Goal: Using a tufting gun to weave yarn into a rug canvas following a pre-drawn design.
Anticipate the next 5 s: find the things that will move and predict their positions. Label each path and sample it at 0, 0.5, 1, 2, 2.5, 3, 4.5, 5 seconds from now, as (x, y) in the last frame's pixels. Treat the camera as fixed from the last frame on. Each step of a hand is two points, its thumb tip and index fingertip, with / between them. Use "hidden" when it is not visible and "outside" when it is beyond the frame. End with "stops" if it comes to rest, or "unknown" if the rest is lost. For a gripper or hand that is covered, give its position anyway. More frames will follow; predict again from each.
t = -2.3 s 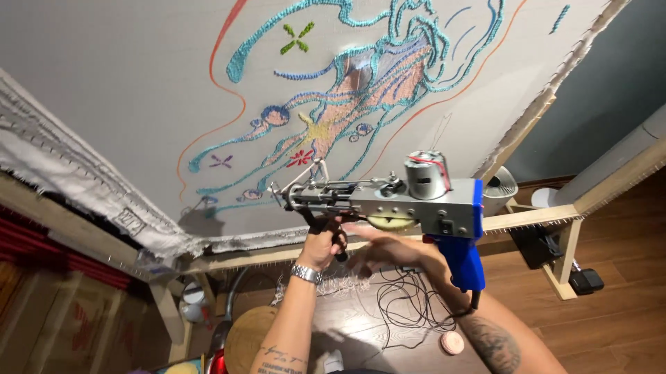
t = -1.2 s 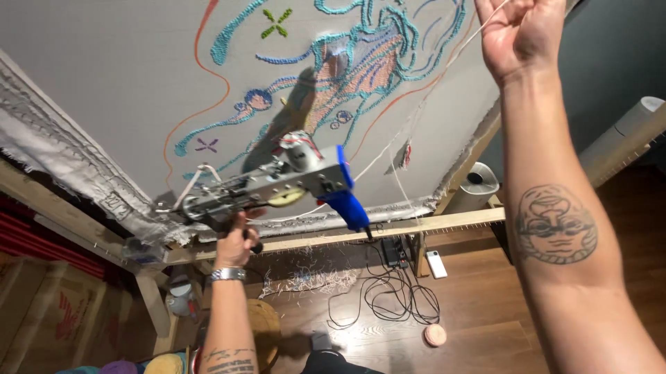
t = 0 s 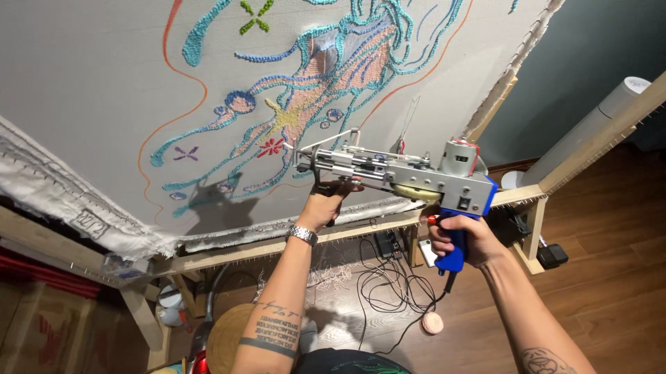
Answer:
silver and blue tufting gun: (421, 182) (455, 179) (467, 172) (471, 169) (463, 161) (460, 164) (405, 152) (408, 147)
pale pink yarn strand: (333, 138) (365, 125) (369, 214) (374, 206) (373, 198) (376, 199) (362, 156) (405, 80)
left hand: (351, 187)/(356, 189) (383, 174)/(389, 179) (394, 166)/(402, 169) (404, 161)/(411, 166) (402, 147)/(405, 153) (388, 160)/(399, 152) (352, 113)/(342, 121) (354, 107)/(341, 118)
right hand: (446, 223)/(435, 216) (470, 226)/(468, 221) (478, 219)/(478, 218) (483, 219)/(479, 207) (456, 203)/(449, 188) (450, 204)/(448, 195) (389, 198)/(390, 192) (393, 195)/(394, 189)

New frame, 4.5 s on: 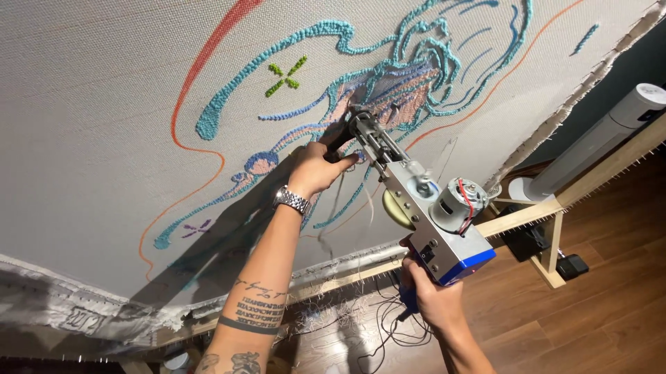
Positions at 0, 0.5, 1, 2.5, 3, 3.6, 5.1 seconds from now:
silver and blue tufting gun: (421, 206) (426, 202) (429, 201) (521, 230) (516, 234) (509, 233) (499, 227)
pale pink yarn strand: (369, 208) (414, 120) (405, 113) (404, 249) (408, 248) (397, 248) (390, 247)
left hand: (353, 160)/(341, 167) (356, 154)/(340, 166) (356, 150)/(344, 152) (430, 192)/(439, 194) (428, 201)/(436, 201) (424, 197)/(429, 204) (409, 203)/(423, 203)
right hand: (409, 263)/(409, 255) (415, 261)/(414, 252) (418, 265)/(416, 253) (529, 303)/(519, 276) (525, 311)/(515, 284) (516, 309)/(508, 284) (503, 299)/(491, 275)

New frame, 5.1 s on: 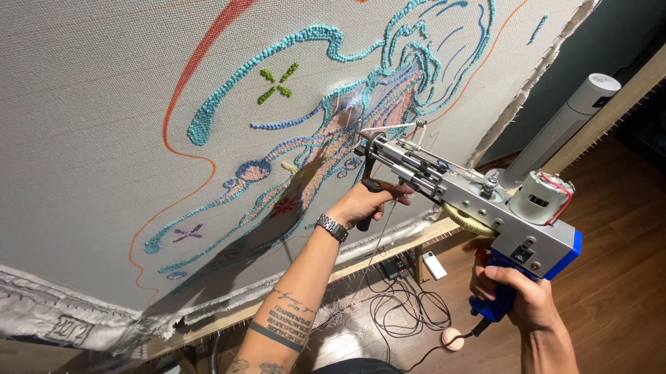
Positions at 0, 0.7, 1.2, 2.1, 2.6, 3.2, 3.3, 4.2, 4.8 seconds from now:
silver and blue tufting gun: (481, 208) (484, 209) (478, 209) (465, 200) (397, 195) (415, 193) (415, 193) (421, 188) (422, 184)
pale pink yarn strand: (381, 237) (382, 236) (380, 238) (380, 231) (353, 222) (387, 119) (360, 217) (388, 107) hidden
left hand: (396, 193)/(409, 192) (400, 191)/(411, 191) (402, 200)/(402, 207) (403, 188)/(404, 191) (361, 170)/(359, 167) (355, 165)/(343, 139) (346, 150)/(341, 141) (361, 153)/(358, 152) (360, 146)/(357, 150)
right hand: (490, 274)/(478, 253) (494, 273)/(482, 258) (484, 274)/(473, 255) (471, 263)/(464, 251) (418, 266)/(423, 249) (411, 253)/(407, 241) (411, 252)/(410, 251) (419, 255)/(418, 239) (419, 249)/(417, 227)

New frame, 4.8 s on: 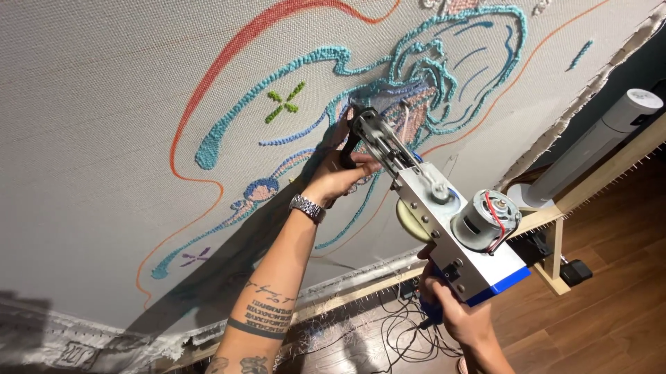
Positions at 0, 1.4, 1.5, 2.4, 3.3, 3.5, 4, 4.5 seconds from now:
silver and blue tufting gun: (439, 213) (545, 267) (533, 266) (516, 257) (512, 257) (501, 254) (492, 248) (480, 239)
pale pink yarn strand: hidden (421, 275) (422, 275) (412, 268) (409, 268) (406, 267) (401, 267) (398, 258)
left hand: (375, 168)/(373, 171) (444, 222)/(449, 225) (439, 223)/(444, 227) (425, 220)/(431, 226) (433, 231)/(431, 234) (428, 232)/(426, 233) (424, 230)/(420, 234) (416, 214)/(416, 219)
right hand: (433, 284)/(432, 260) (557, 361)/(543, 302) (544, 356)/(523, 305) (529, 344)/(517, 293) (521, 342)/(503, 298) (507, 338)/(491, 295) (502, 331)/(485, 293) (484, 318)/(480, 294)

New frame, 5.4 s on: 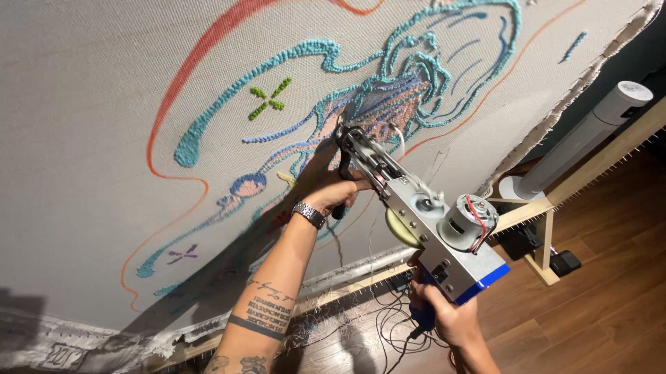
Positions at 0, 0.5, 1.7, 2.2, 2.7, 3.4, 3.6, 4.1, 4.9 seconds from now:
silver and blue tufting gun: (425, 218) (429, 216) (439, 216) (485, 232) (521, 251) (487, 248) (476, 244) (463, 234) (428, 224)
pale pink yarn strand: (373, 229) (403, 137) (400, 122) (398, 254) (406, 274) (394, 268) (391, 268) (393, 261) (400, 137)
left hand: (374, 183)/(379, 187) (374, 181)/(375, 186) (374, 177)/(379, 179) (392, 201)/(391, 195) (429, 213)/(429, 218) (412, 232)/(411, 231) (409, 226)/(409, 228) (408, 216)/(402, 219) (382, 188)/(384, 197)
right hand: (423, 290)/(421, 270) (428, 292)/(426, 272) (439, 298)/(436, 269) (493, 322)/(481, 283) (527, 352)/(510, 302) (502, 340)/(486, 299) (491, 334)/(476, 298) (477, 321)/(468, 289) (432, 301)/(427, 286)

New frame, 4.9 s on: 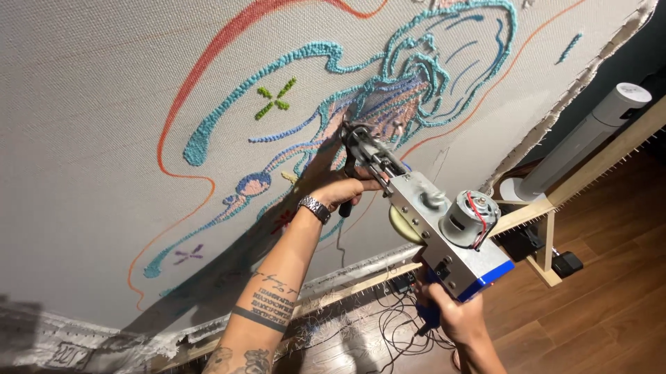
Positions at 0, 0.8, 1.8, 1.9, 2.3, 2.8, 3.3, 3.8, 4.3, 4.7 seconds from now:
silver and blue tufting gun: (427, 216) (434, 210) (448, 206) (451, 207) (485, 219) (496, 224) (533, 232) (533, 248) (501, 247) (477, 238)
pale pink yarn strand: (398, 133) (406, 124) (402, 240) (405, 243) (405, 259) (419, 269) (424, 274) (424, 283) (424, 283) (389, 278)
left hand: (381, 183)/(383, 192) (384, 176)/(380, 181) (391, 178)/(384, 178) (393, 179)/(386, 178) (412, 190)/(408, 195) (420, 192)/(419, 187) (441, 185)/(441, 188) (346, 145)/(366, 147) (376, 204)/(382, 193) (409, 211)/(410, 219)
right hand: (431, 290)/(426, 276) (434, 290)/(432, 264) (448, 290)/(442, 251) (454, 290)/(448, 255) (497, 316)/(481, 271) (506, 326)/(494, 268) (536, 335)/(525, 276) (544, 345)/(522, 284) (512, 339)/(486, 288) (496, 327)/(476, 285)

